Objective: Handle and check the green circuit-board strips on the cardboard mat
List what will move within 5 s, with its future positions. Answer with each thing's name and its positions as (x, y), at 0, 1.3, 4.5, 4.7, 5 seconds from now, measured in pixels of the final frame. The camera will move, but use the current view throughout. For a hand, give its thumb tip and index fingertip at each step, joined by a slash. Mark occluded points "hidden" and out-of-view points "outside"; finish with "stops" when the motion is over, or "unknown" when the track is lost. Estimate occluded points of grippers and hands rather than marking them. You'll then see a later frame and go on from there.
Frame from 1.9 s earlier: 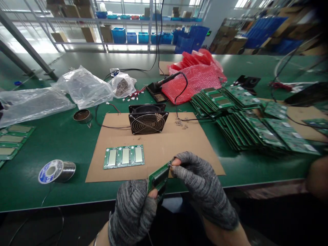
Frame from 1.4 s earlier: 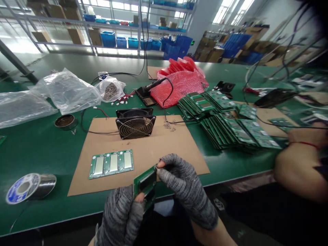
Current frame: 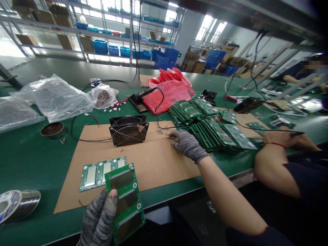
green circuit-board strip with three displays: (126, 202) (132, 196) hidden (110, 183) (109, 183)
left hand: (109, 206)/(115, 197) (119, 205)/(123, 191) unknown
right hand: (170, 140)/(173, 137) (147, 188)/(149, 186) (158, 157)/(157, 154) (153, 154)/(150, 148) (144, 148)/(142, 142)

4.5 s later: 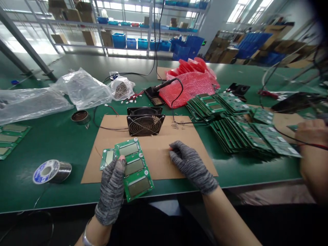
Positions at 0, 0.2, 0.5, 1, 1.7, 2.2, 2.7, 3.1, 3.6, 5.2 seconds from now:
green circuit-board strip with three displays: hidden (125, 167) (125, 167) (123, 167) (122, 168) (124, 165) (137, 165) (145, 167) (148, 167) (185, 159)
right hand: (172, 151)/(171, 148) (167, 147)/(164, 141) (158, 140)/(156, 135) (160, 142)/(160, 136) (161, 143)/(159, 137) (160, 156)/(160, 154) (156, 176)/(158, 175) (160, 176)/(161, 174) (160, 174)/(161, 173) (220, 163)/(217, 156)

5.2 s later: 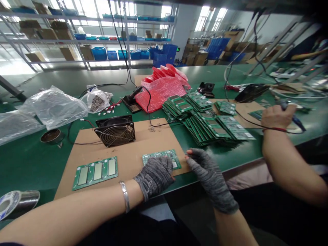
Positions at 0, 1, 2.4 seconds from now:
green circuit-board strip with three displays: (161, 161) (136, 162) (138, 161)
green circuit-board strip with three displays: (96, 172) (100, 172) (104, 180)
left hand: (175, 178)/(168, 163) (90, 182)/(86, 164) (84, 183)/(87, 177)
right hand: (187, 158)/(188, 152) (133, 166)/(137, 146) (155, 130)/(160, 132)

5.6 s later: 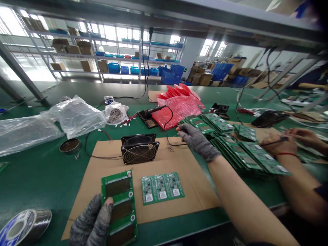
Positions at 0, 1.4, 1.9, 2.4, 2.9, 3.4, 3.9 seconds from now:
green circuit-board strip with three displays: (120, 208) (74, 204) (86, 205) (110, 216) (119, 217) (121, 215) (122, 215)
left hand: (102, 215)/(110, 205) (69, 188)/(74, 189) (71, 208)/(70, 203) (98, 219)/(100, 209) (102, 234)/(100, 218) (104, 233)/(103, 219) (105, 238)/(103, 225)
right hand: (175, 131)/(177, 131) (139, 207)/(139, 194) (112, 185)/(110, 186) (128, 205)/(131, 201) (134, 210)/(135, 203) (137, 211)/(138, 204) (138, 205)/(140, 197)

